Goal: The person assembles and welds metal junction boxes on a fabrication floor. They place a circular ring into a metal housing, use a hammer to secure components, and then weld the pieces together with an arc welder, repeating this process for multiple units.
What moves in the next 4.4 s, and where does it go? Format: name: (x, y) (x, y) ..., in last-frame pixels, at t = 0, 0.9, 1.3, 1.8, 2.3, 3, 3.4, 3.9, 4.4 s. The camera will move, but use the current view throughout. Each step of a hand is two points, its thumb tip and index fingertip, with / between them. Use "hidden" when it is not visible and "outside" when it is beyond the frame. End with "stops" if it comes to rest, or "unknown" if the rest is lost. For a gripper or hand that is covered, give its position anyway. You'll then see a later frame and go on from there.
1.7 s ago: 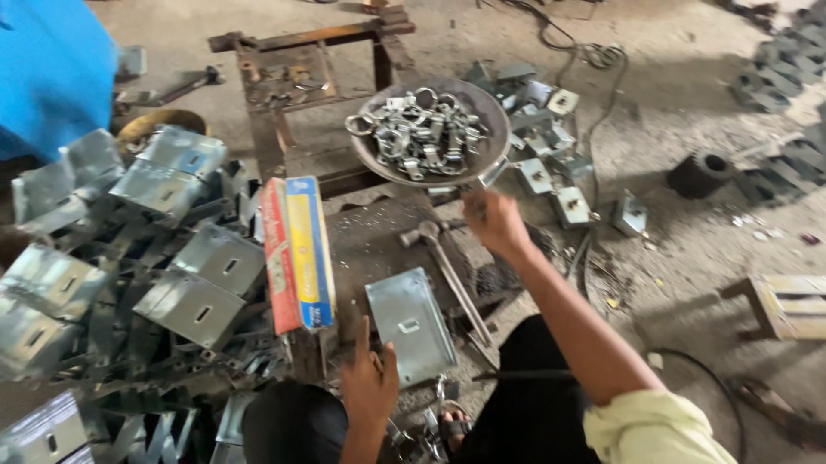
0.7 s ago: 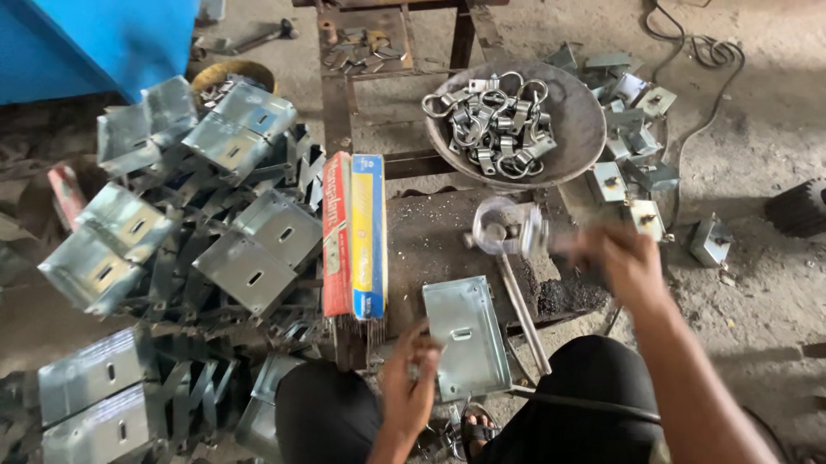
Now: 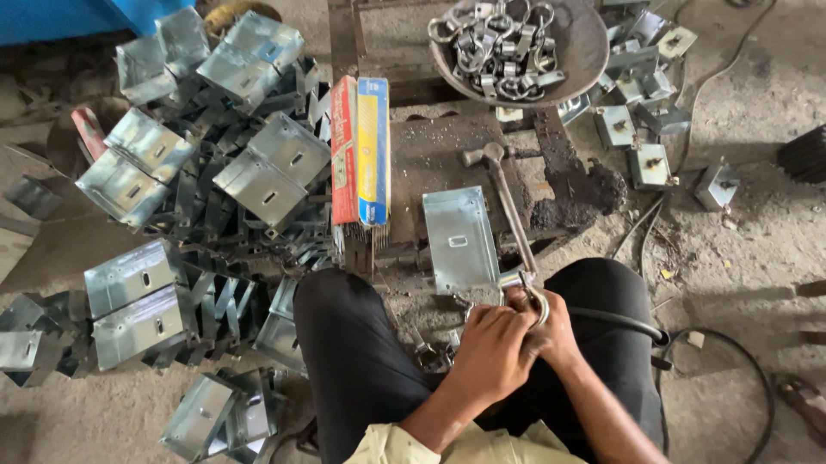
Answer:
galvanized metal box housing: (461, 240) (464, 239) (462, 238) (463, 238) (465, 240) (464, 238) (462, 241) (448, 202) (447, 195)
steel ring with clip: (529, 299) (469, 256) (468, 253) (470, 247) (470, 247) (465, 246) (462, 251) hidden hidden
ball-peen hammer: (506, 200) (518, 218) (587, 242) (589, 259) (591, 276) (537, 253) (526, 266) (555, 282) (507, 232)
left hand: (545, 342)/(530, 321) (485, 296)/(479, 273) (490, 296)/(479, 271) (495, 295)/(480, 270) (497, 295)/(484, 266) (495, 292)/(478, 262) (498, 287)/(477, 265) (455, 152)/(442, 184) (450, 149)/(442, 186)
right hand: (514, 299)/(515, 307) (527, 269)/(525, 262) (558, 318)/(555, 285) (566, 347)/(584, 313) (544, 325)/(555, 291) (547, 310)/(567, 274) (540, 322)/(562, 284) (550, 315)/(575, 272) (507, 263)/(527, 222)

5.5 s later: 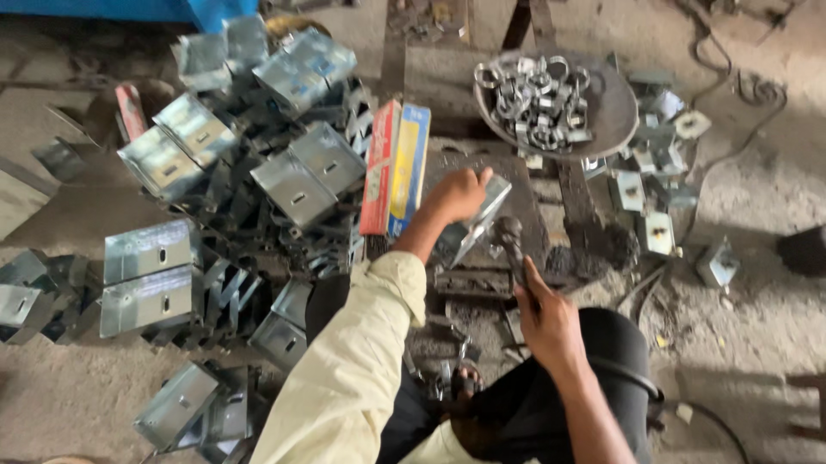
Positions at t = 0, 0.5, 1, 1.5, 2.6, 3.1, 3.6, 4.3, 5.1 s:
galvanized metal box housing: (472, 219) (451, 187) (467, 203) (464, 208) stops
ball-peen hammer: (516, 264) (556, 282) (552, 220) stops
welding electrode holder with cable: (654, 409) (654, 409) (654, 409) (654, 409) (553, 281) (526, 281) (521, 280) (522, 273) (639, 343)
left hand: (488, 160)/(471, 190) (410, 171)/(427, 171) (454, 216)/(449, 206) (459, 199)/(466, 188) (456, 203)/(458, 198) stops
right hand: (521, 289)/(528, 254) (541, 279)/(549, 257) (588, 258)/(589, 248) (676, 427)/(641, 445) (510, 299)/(568, 285) (486, 306)/(543, 284) (482, 303)/(539, 280) (484, 297)/(536, 272) (493, 296)/(548, 276)

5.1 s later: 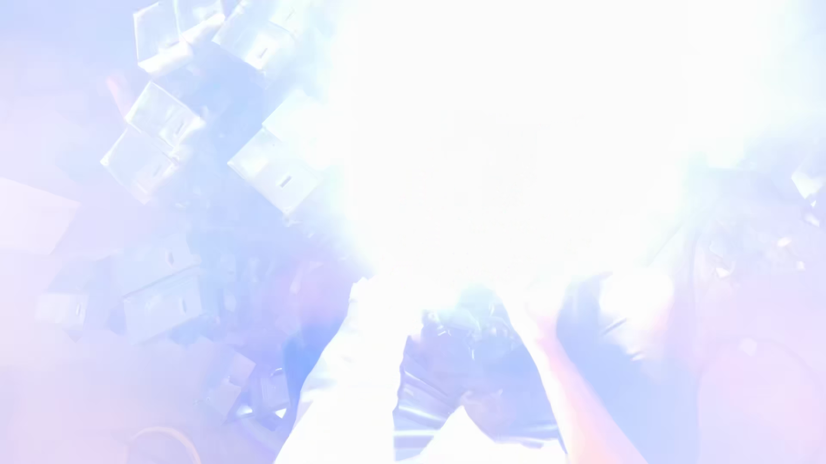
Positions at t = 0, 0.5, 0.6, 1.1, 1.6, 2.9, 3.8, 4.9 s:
galvanized metal box housing: (464, 170) (464, 170) (466, 168) (467, 159) (466, 173) (512, 236) (543, 246) (477, 182)
steel ring with clip: hidden hidden hidden hidden (466, 179) (505, 242) (548, 218) hidden
welding electrode holder with cable: (682, 303) (781, 341) (776, 368) (716, 356) (724, 365) (729, 383) (729, 383) (800, 266)
left hand: (448, 155)/(453, 145) (449, 154)/(454, 147) (456, 153)/(452, 145) (519, 195)/(434, 183) (401, 204)/(453, 190) (445, 281)/(505, 262) (472, 280)/(529, 269) (505, 340)/(492, 297)
right hand: (503, 264)/(567, 234) (822, 344)/(789, 324) (799, 371)/(768, 352) (723, 341)/(718, 348) (722, 355)/(715, 341) (500, 310)/(497, 262) (634, 218)/(692, 188) outside/(808, 255)

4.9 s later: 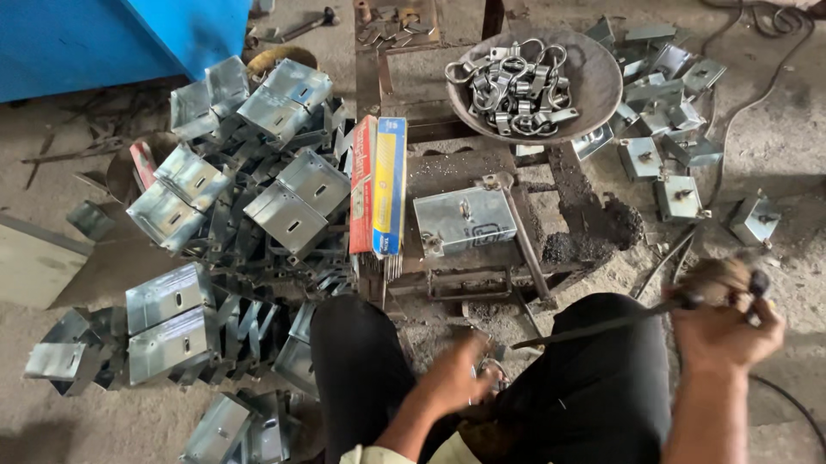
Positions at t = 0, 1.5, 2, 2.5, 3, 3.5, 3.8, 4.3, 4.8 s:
welding electrode holder with cable: (723, 284) (533, 277) (537, 271) (544, 267) (569, 280) (501, 293) (460, 304) (456, 298) (450, 291)
left hand: (497, 372)/(484, 334) (486, 390)/(490, 370) (486, 392)/(491, 373) (483, 395)/(485, 375) (481, 400)/(481, 382) (499, 402)/(490, 373) (488, 396)/(483, 374) (486, 398)/(482, 381) (484, 400)/(493, 369)
right hand: (761, 294)/(733, 279) (501, 306)/(545, 269) (507, 300)/(547, 263) (515, 296)/(550, 258) (547, 296)/(582, 267) (469, 346)/(514, 291) (459, 346)/(460, 313) (466, 339)/(460, 305) (454, 337)/(454, 291)

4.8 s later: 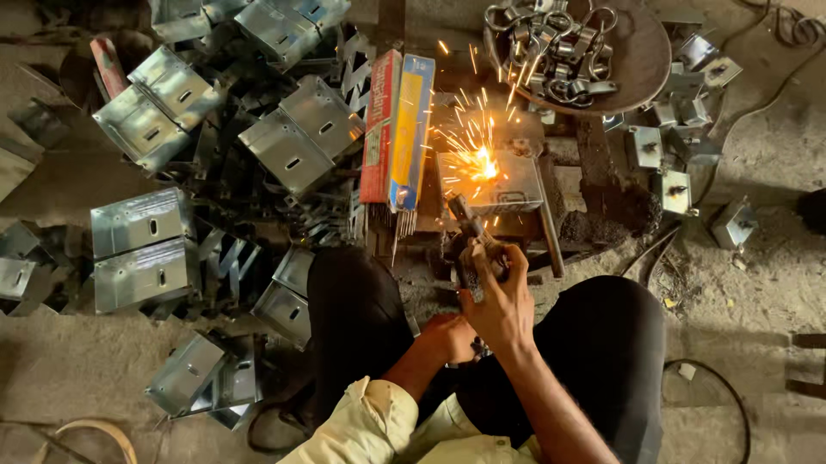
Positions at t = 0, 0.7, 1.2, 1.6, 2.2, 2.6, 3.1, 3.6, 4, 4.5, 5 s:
galvanized metal box housing: (489, 179) (489, 179) (489, 179) (489, 179) (489, 179) (489, 179) (489, 179) (488, 193) (493, 193) (579, 134) hidden
welding electrode holder with cable: (475, 245) (480, 243) (473, 244) (472, 250) (477, 254) (478, 252) (738, 304) (668, 375) (676, 364) stops
left hand: (474, 355)/(485, 327) (470, 352)/(471, 335) (469, 349)/(469, 335) (475, 352)/(471, 337) (479, 353)/(475, 332) (477, 352)/(478, 326) (472, 291)/(475, 266) (446, 237)/(431, 157) (462, 226)/(434, 165) (528, 154)/(515, 135) (437, 192)/(445, 136)
right hand: (464, 292)/(474, 245) (468, 289)/(477, 247) (472, 286)/(466, 252) (476, 288)/(463, 252) (476, 289)/(467, 248) (479, 291)/(479, 259) (770, 325)/(734, 297) (687, 377)/(671, 385) (610, 302)/(605, 307) (550, 304)/(554, 317) (541, 311)/(544, 314)

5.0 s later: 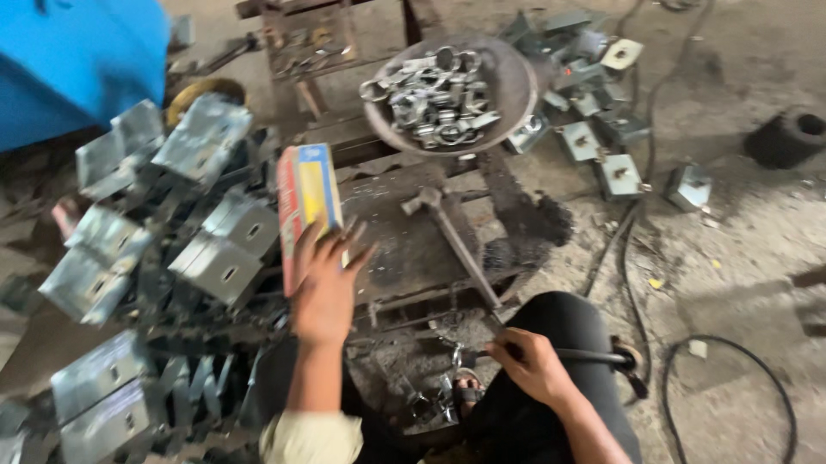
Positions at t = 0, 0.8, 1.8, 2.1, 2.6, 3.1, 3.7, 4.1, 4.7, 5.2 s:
galvanized metal box housing: outside outside (220, 302) (404, 259) (389, 251) (426, 279) (424, 294) (433, 321) stops
steel ring with clip: hidden hidden hidden hidden hidden hidden (455, 258) (463, 290) (470, 301) (466, 295)
shallow metal bowl of rings: (450, 95) (450, 95) (450, 95) (450, 95) (450, 95) (458, 95) (431, 92) (431, 92) (455, 97) (471, 115)
left hand: (311, 285)/(321, 222) outside/(234, 459) (182, 320)/(150, 318) (420, 293)/(424, 271) (443, 308)/(422, 266) (394, 312)/(412, 293) (409, 308)/(382, 271) (416, 226)/(382, 196) (421, 142)/(410, 138) (511, 170)/(499, 169)
right hand: (490, 349)/(496, 350) (485, 370)/(487, 357) (478, 382)/(474, 367) (476, 377)/(472, 361) (485, 206)/(484, 211) (447, 141)/(466, 142) (472, 244)/(465, 237) (481, 276)/(479, 276) (485, 292)/(481, 290) (475, 288)/(471, 287)

